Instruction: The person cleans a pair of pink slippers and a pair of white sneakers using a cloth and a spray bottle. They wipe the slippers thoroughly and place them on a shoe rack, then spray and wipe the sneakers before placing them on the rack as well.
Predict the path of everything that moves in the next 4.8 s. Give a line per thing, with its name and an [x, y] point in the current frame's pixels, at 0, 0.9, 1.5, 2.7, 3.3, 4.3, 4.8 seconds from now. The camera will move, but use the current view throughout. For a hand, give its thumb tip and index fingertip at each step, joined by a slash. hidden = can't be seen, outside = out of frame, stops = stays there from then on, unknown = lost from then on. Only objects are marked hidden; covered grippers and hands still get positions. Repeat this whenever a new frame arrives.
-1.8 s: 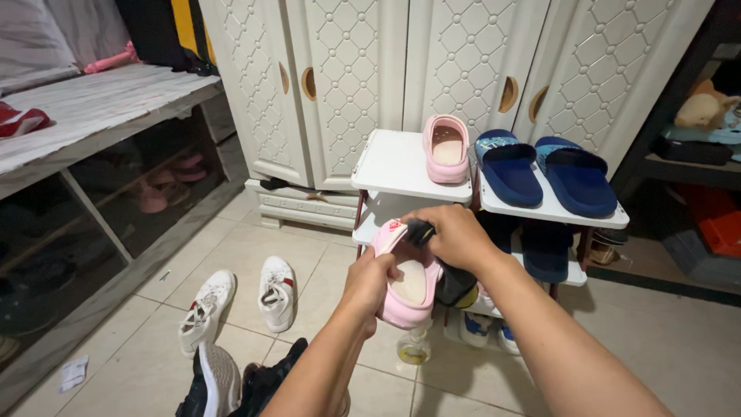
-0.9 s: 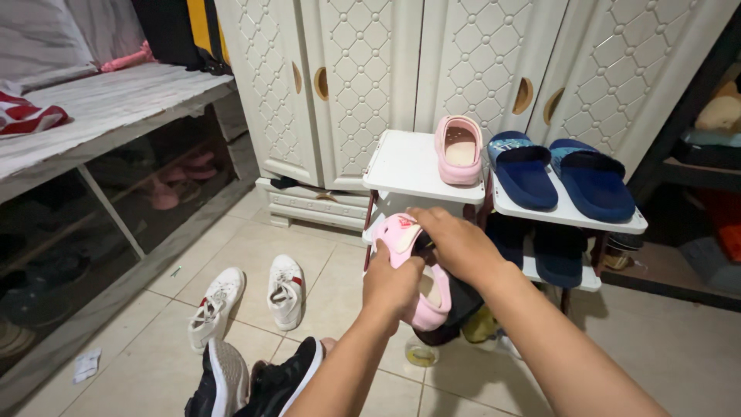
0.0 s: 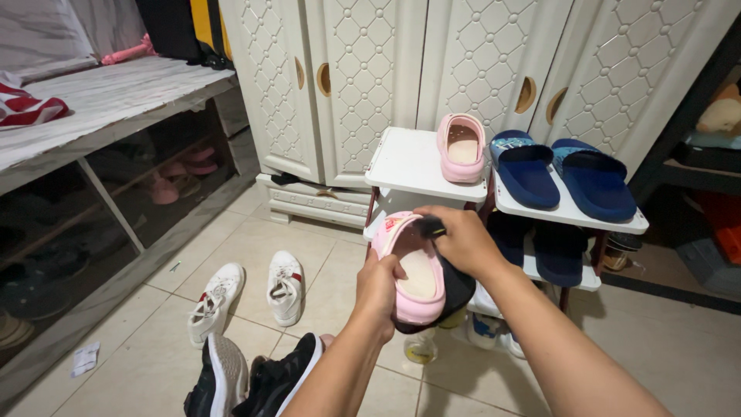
pink clog slipper: [411, 266] [414, 269] [407, 264] [400, 257] [367, 239] [380, 237] [362, 241]
dark grey and yellow cloth: [454, 287] [455, 315] [461, 294] [445, 310] [416, 317] [416, 320] [397, 332]
left hand: [399, 274]/[400, 246] [409, 273]/[381, 244] [397, 262]/[398, 250] [402, 248]/[373, 234] [354, 237]/[343, 228] [372, 231]/[356, 228] [351, 242]/[339, 241]
right hand: [437, 238]/[417, 210] [438, 243]/[436, 222] [433, 231]/[459, 198] [416, 252]/[413, 251] [394, 285]/[375, 275] [392, 253]/[378, 241] [388, 274]/[366, 265]

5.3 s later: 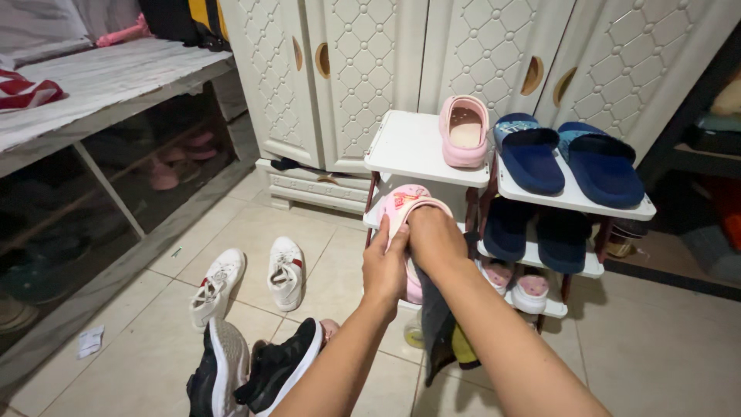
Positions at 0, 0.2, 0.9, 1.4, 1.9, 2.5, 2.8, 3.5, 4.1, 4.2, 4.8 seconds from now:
pink clog slipper: [405, 232] [403, 234] [360, 241] [382, 245] [388, 251] [404, 251] [418, 264] [431, 270] [426, 280] [419, 270] [437, 283]
dark grey and yellow cloth: [442, 324] [432, 317] [398, 320] [408, 325] [462, 259] [430, 285] [452, 291] [480, 289] [465, 302] [474, 259] [478, 300]
left hand: [404, 230]/[386, 221] [399, 230]/[383, 220] [344, 233]/[333, 231] [370, 238]/[358, 232] [405, 261]/[363, 231] [405, 274]/[396, 239] [410, 288]/[407, 244] [401, 291]/[413, 248] [413, 283]/[415, 246] [409, 275]/[410, 248] [406, 301]/[418, 258]
right hand: [416, 231]/[416, 228] [401, 243]/[403, 246] [390, 264]/[368, 267] [399, 259]/[384, 252] [471, 193]/[460, 187] [398, 232]/[386, 215] [429, 213]/[422, 199] [465, 203]/[463, 198] [419, 233]/[415, 224] [410, 231]/[405, 223] [450, 218]/[456, 218]

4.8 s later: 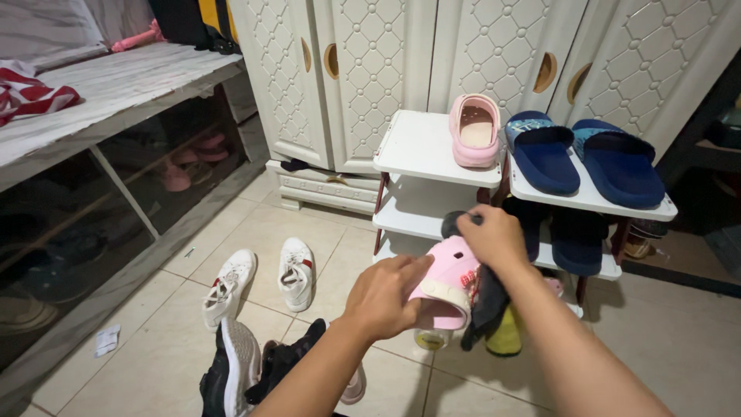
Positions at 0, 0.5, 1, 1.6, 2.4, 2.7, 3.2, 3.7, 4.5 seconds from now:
pink clog slipper: [448, 281] [434, 275] [428, 266] [390, 218] [410, 203] [426, 203] [459, 199] [441, 209] [458, 229]
dark grey and yellow cloth: [491, 299] [490, 273] [474, 251] [437, 287] [432, 291] [429, 280] [448, 280] [440, 309] [451, 331]
left hand: [416, 300]/[428, 257] [402, 284]/[409, 249] [408, 273]/[412, 243] [383, 232]/[385, 224] [400, 208]/[404, 215] [407, 214]/[413, 222] [444, 200]/[432, 193] [453, 240]/[444, 218] [471, 268]/[464, 266]
right hand: [461, 216]/[468, 215] [471, 206]/[476, 204] [469, 196]/[471, 182] [430, 214]/[429, 222] [400, 234]/[416, 206] [438, 209]/[463, 171] [460, 209]/[456, 209] [446, 210]/[445, 213] [465, 228]/[471, 237]

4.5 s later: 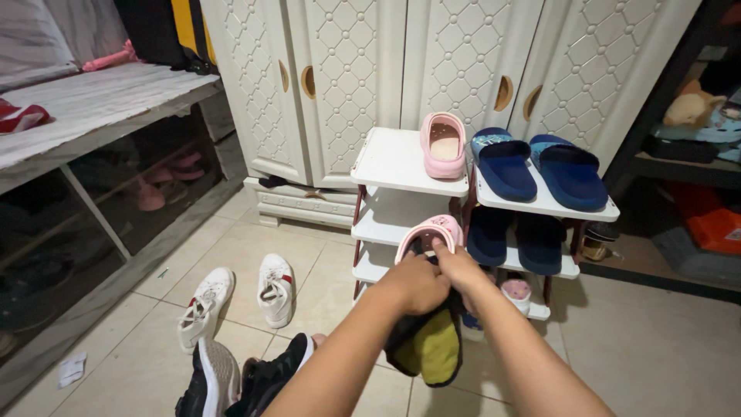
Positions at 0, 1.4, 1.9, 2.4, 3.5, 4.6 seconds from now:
pink clog slipper: [431, 241] [446, 244] [463, 254] [451, 257] [443, 229] [402, 253]
dark grey and yellow cloth: [426, 338] [437, 334] [427, 296] [355, 251] [410, 252] [358, 214]
left hand: [442, 276]/[437, 275] [441, 283]/[448, 280] [388, 244]/[384, 242] [346, 230]/[350, 230] [405, 233]/[412, 223] [353, 189]/[361, 190]
right hand: [436, 240]/[443, 248] [454, 238]/[456, 239] [468, 245]/[455, 254] [465, 250]/[447, 256] [456, 220]/[447, 227] [413, 236]/[404, 242]

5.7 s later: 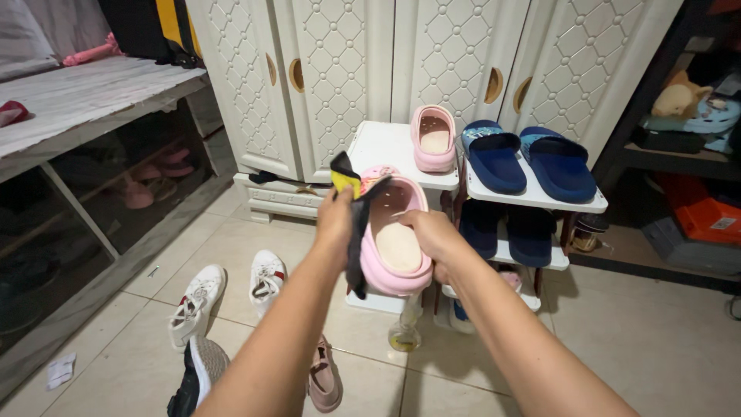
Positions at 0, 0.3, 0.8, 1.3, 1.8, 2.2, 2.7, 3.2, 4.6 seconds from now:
pink clog slipper: [394, 232] [393, 236] [395, 237] [419, 225] [425, 220] [403, 232] [395, 251] [398, 276] [415, 201]
dark grey and yellow cloth: [353, 220] [346, 202] [354, 194] [383, 209] [399, 241] [366, 223] [346, 220] [325, 229] [403, 268]
left hand: [348, 186]/[353, 183] [343, 167]/[345, 172] [349, 169]/[356, 171] [379, 195]/[387, 184] [385, 205]/[391, 201] [359, 188]/[369, 185] [344, 178]/[357, 191] [348, 191]/[357, 210] [374, 210]/[405, 197]
right hand: [401, 218]/[391, 224] [401, 216]/[391, 227] [405, 218]/[393, 227] [429, 212]/[416, 220] [435, 212]/[425, 218] [412, 219]/[404, 223] [401, 231]/[390, 240] [400, 254]/[392, 263] [435, 192]/[435, 196]

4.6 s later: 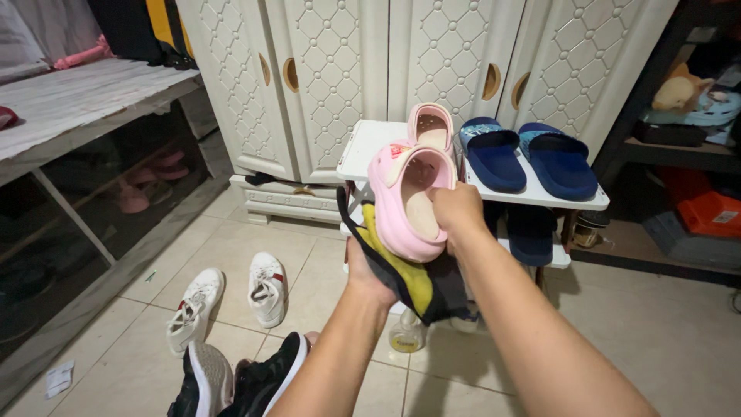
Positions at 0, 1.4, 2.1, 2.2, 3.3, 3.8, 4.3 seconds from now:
pink clog slipper: [410, 200] [387, 220] [378, 227] [367, 230] [391, 219] [380, 220] [345, 208]
dark grey and yellow cloth: [399, 269] [359, 262] [348, 260] [329, 245] [413, 297] [413, 273] [368, 236]
left hand: [368, 210]/[400, 197] [343, 208]/[369, 194] [339, 212]/[362, 198] [329, 205]/[356, 189] [345, 196]/[391, 207] [350, 202]/[383, 201] [338, 213]/[364, 201]
right hand: [430, 191]/[430, 194] [407, 207]/[405, 207] [398, 216]/[396, 217] [389, 220]/[379, 219] [411, 210]/[407, 213] [396, 211]/[404, 213] [378, 197]/[378, 174]

